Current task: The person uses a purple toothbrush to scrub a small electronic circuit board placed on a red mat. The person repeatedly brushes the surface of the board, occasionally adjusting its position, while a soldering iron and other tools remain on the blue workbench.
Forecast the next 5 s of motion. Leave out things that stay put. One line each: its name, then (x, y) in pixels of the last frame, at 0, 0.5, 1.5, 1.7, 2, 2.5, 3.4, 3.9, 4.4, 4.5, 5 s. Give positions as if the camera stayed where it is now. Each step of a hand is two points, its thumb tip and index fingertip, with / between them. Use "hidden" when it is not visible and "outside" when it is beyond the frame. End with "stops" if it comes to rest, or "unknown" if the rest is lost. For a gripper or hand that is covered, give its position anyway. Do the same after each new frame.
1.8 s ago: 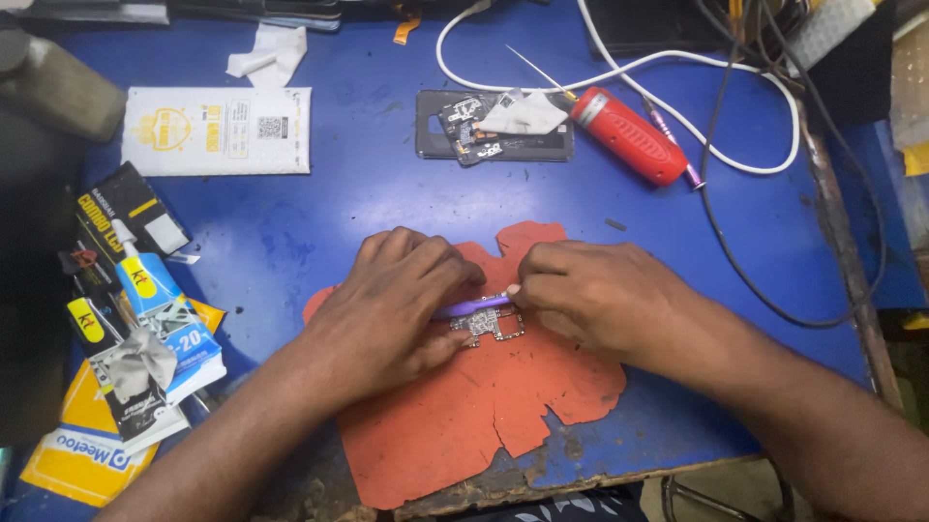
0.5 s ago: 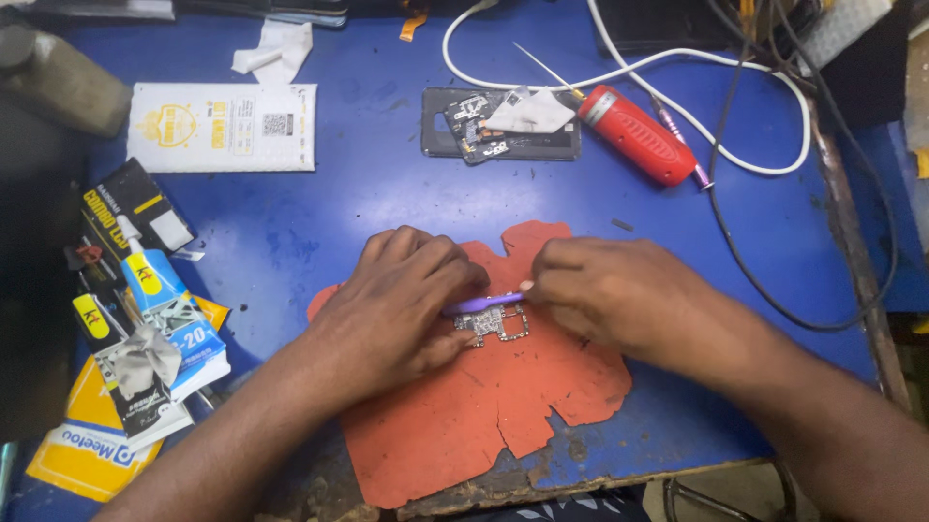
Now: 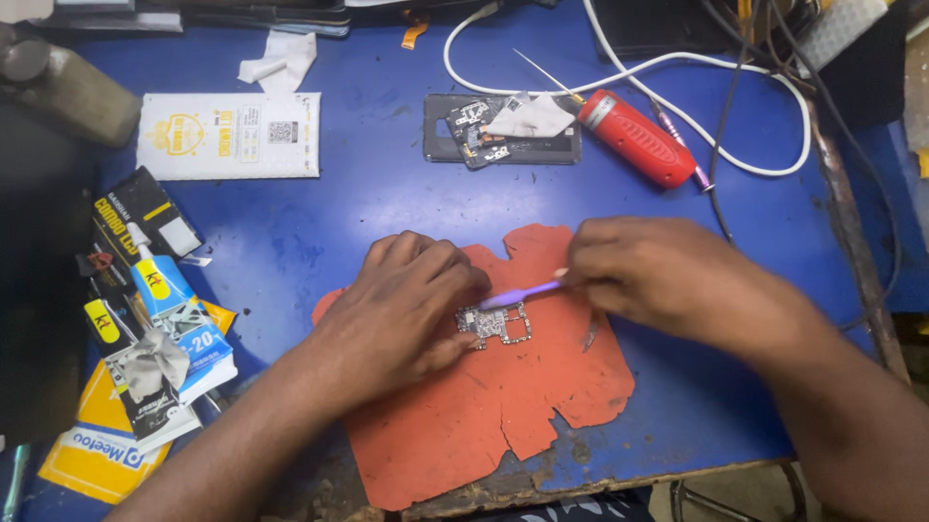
purple toothbrush: (557, 286) (531, 297) (602, 208) (595, 218) (604, 236) (587, 224) (560, 279) (559, 284) (536, 312) (561, 280) (543, 304)
small circuit board: (495, 323) (494, 324) (493, 323) (493, 322) (503, 341) (499, 336) (505, 347) stops
left hand: (469, 350)/(481, 291) (463, 352)/(480, 288) (476, 374)/(464, 299) (479, 355)/(467, 296) (454, 345)/(517, 304) (500, 373)/(496, 298) (482, 392)/(505, 309) (458, 369)/(509, 308) (451, 368)/(507, 309) stops
right hand: (580, 306)/(566, 293) (571, 313)/(560, 300) (619, 226)/(611, 194) (618, 228)/(610, 203) (613, 232)/(612, 220) (610, 239)/(603, 211) (571, 277)/(572, 273) (571, 287)/(576, 281) (566, 299)/(570, 289) (567, 285)/(571, 276) (589, 288)/(575, 289)

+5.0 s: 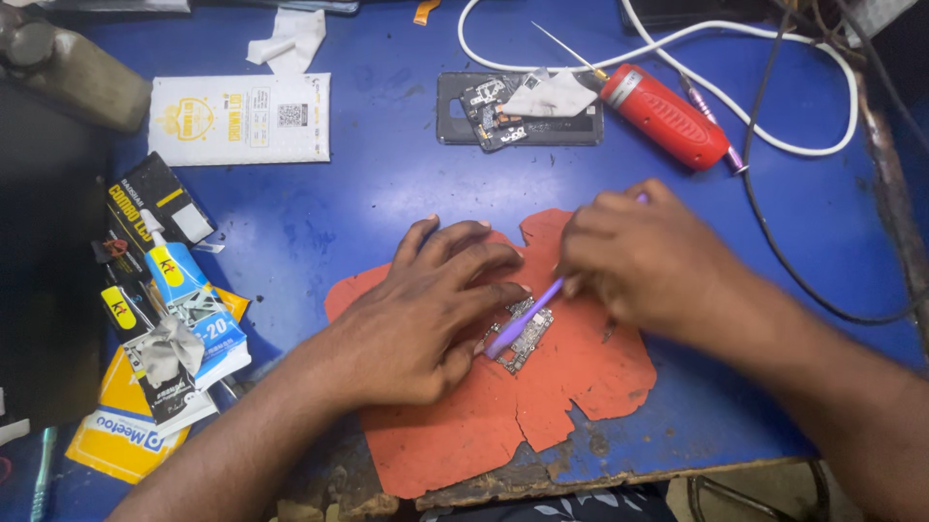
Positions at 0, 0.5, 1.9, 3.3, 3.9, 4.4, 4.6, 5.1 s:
purple toothbrush: (555, 290) (560, 284) (578, 263) (569, 280) (569, 288) (552, 305) (584, 266) (575, 294)
left hand: (460, 349)/(518, 294) (462, 349)/(522, 299) (467, 351)/(519, 298) (460, 351)/(503, 307) stops

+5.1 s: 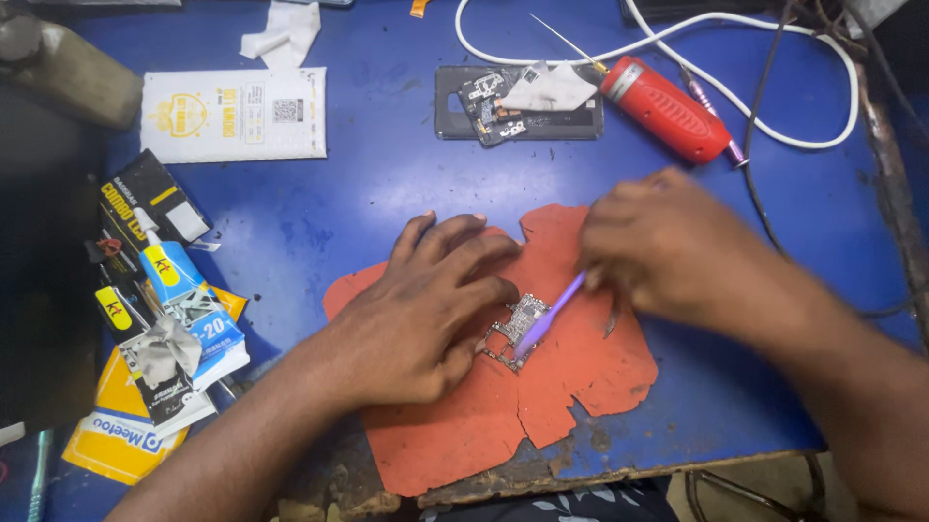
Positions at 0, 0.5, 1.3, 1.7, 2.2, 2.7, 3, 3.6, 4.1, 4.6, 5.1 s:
purple toothbrush: (575, 286) (558, 315) (587, 257) (556, 294) (581, 258) (570, 276) (572, 275) (573, 273) (554, 299) (582, 258) (572, 276)
right hand: (600, 282)/(589, 273) (611, 304)/(588, 290) (604, 253)/(601, 247) (613, 287)/(592, 278) (599, 259)/(599, 250) (601, 271)/(596, 273) (598, 275)/(586, 271) (600, 271)/(595, 269) (589, 285)/(594, 277) (596, 258)/(604, 252) (601, 269)/(594, 268)

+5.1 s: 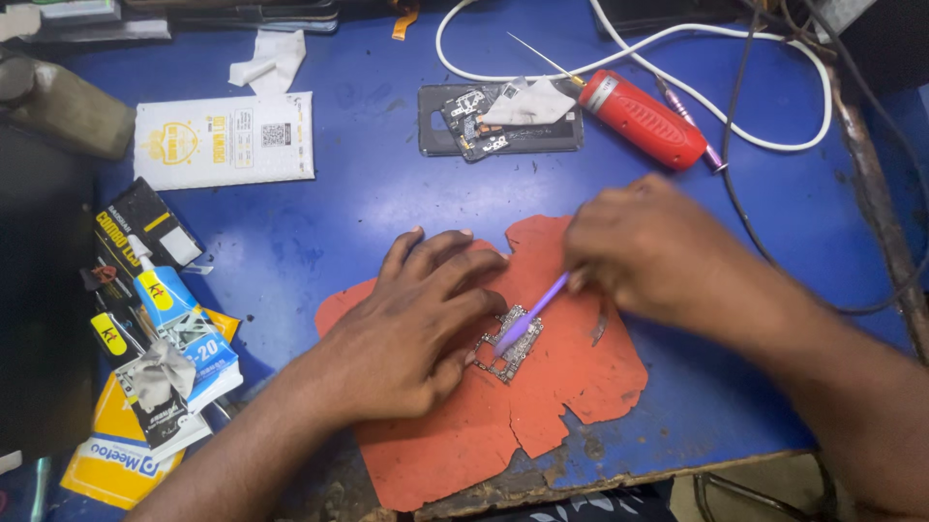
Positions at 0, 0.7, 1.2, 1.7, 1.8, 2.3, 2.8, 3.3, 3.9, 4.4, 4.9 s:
purple toothbrush: (556, 286) (578, 270) (544, 328) (571, 286) (552, 317) (573, 271) (561, 285) (540, 309) (541, 307) (571, 263) (548, 299)
right hand: (583, 277)/(576, 276) (585, 273)/(588, 264) (586, 315)/(579, 302) (595, 278)/(590, 273) (593, 290)/(589, 289) (586, 271)/(593, 259) (592, 284)/(582, 281) (580, 295)/(572, 288) (590, 291)/(580, 287) (581, 269)/(586, 262) (589, 291)/(579, 287)

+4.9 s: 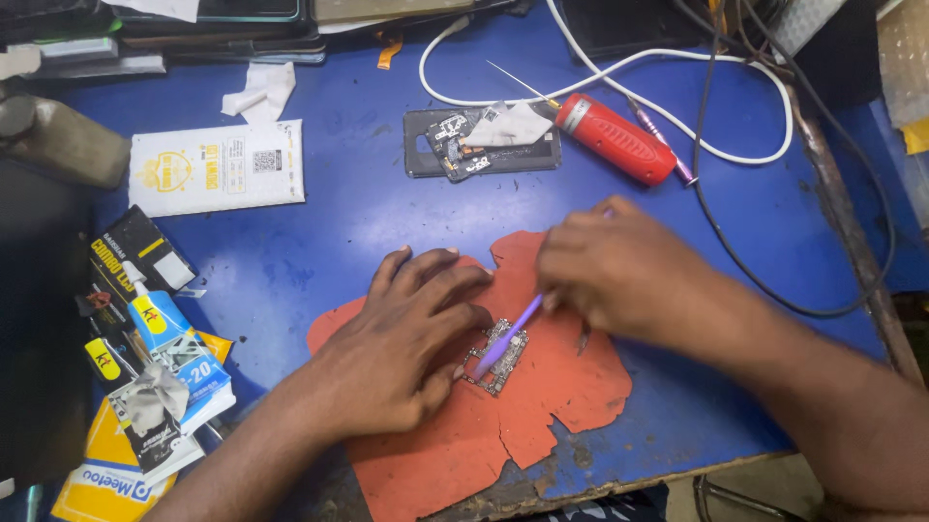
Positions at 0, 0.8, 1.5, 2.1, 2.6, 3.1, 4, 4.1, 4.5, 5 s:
purple toothbrush: (533, 307) (528, 308) (525, 316) (524, 316) (547, 279) (542, 304) (541, 317) (569, 273) (554, 295) (549, 314)
right hand: (572, 298)/(561, 295) (578, 294)/(561, 293) (572, 302)/(561, 294) (570, 296)/(562, 293) (560, 282)/(561, 273) (567, 297)/(561, 293) (584, 312)/(576, 301) (573, 277)/(574, 268) (570, 292)/(568, 286) (588, 317)/(569, 302)

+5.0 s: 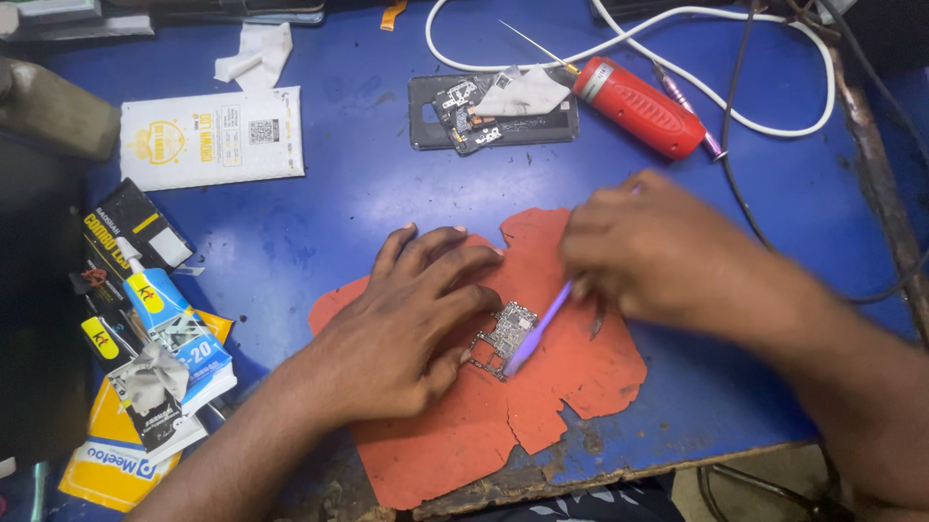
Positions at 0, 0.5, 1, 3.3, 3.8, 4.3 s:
purple toothbrush: (560, 296) (562, 271) (549, 283) hidden hidden (554, 247)
right hand: (602, 300)/(582, 284) (578, 264)/(573, 257) (585, 276)/(578, 275) unknown

